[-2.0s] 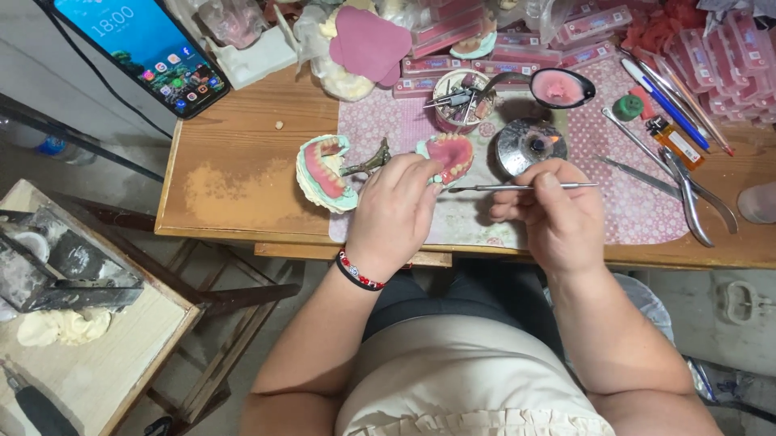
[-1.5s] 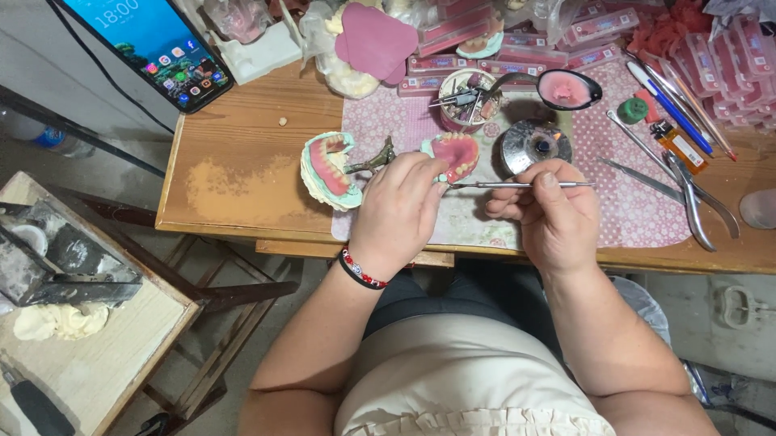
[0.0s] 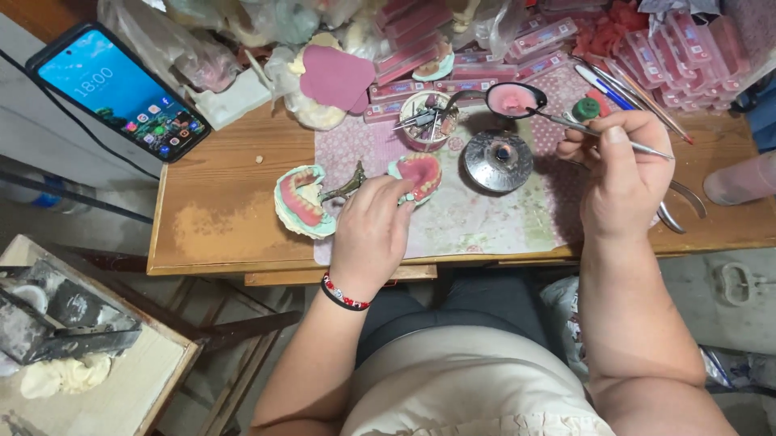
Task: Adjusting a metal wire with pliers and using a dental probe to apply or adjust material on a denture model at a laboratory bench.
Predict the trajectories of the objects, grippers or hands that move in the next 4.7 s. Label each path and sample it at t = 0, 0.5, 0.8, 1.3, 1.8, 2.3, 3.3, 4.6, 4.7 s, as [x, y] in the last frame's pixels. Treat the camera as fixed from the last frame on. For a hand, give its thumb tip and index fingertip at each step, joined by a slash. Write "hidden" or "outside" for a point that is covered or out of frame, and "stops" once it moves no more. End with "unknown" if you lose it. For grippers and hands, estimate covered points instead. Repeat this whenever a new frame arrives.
slim metal dental wax tool: [600, 134] [611, 136] [603, 145] [595, 174] [567, 184] [577, 184] stops
articulator with upper and lower denture models: [353, 183] [353, 185] [355, 185] [354, 187] [360, 187] [362, 194] [364, 190] [347, 200] [347, 200]
left hand: [406, 202]/[411, 182] [410, 208]/[410, 184] [413, 212]/[412, 184] [404, 208]/[403, 173] [412, 227]/[400, 179] [320, 249]/[316, 196] [402, 240]/[370, 228] [256, 157]/[256, 170] [252, 157]/[252, 167]
right hand: [612, 126]/[600, 129] [619, 128]/[612, 128] [607, 145]/[600, 139] [587, 195]/[592, 176] [581, 187]/[577, 181] [586, 201]/[574, 218] [482, 275]/[501, 213] [602, 293]/[627, 305] [574, 294]/[595, 305]

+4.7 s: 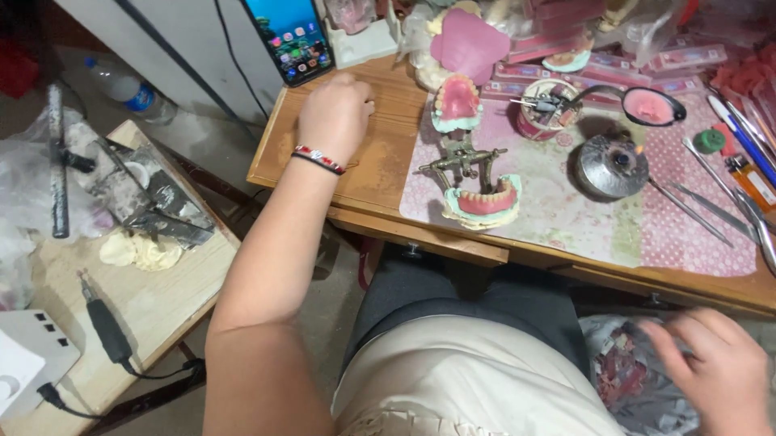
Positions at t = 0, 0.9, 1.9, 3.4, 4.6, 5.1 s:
small artificial tooth: [369, 103] [490, 256] [506, 259] [516, 272] stops
left hand: [369, 103]/[364, 113] [482, 255]/[489, 241] [499, 253]/[511, 249] [512, 265]/[515, 266] [513, 271]/[518, 262] [505, 262]/[515, 254]
right hand: [646, 323]/[665, 340] [492, 255]/[485, 250] [508, 254]/[503, 264] [511, 263]/[503, 269] [510, 268]/[510, 272] [515, 263]/[506, 266]

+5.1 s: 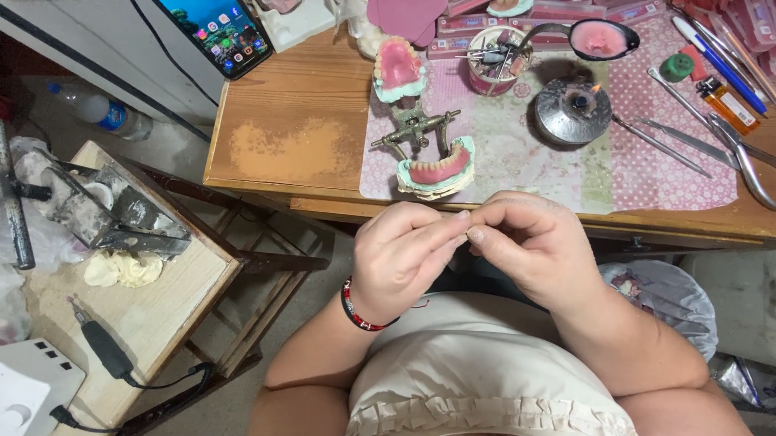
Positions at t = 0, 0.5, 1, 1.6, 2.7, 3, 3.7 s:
small artificial tooth: [467, 233] [469, 231] [466, 233] [473, 239] [371, 248] [378, 312] hidden
left hand: [457, 229]/[464, 220] [459, 226]/[471, 222] [459, 233]/[462, 221] [467, 234]/[476, 223] [370, 250]/[367, 237] [369, 317]/[364, 310] [161, 371]/[171, 367]
right hand: [472, 229]/[464, 232] [472, 226]/[466, 232] [470, 233]/[466, 238] [474, 234]/[472, 237] [649, 15]/[669, 30] [403, 290]/[387, 293] [282, 320]/[271, 332]

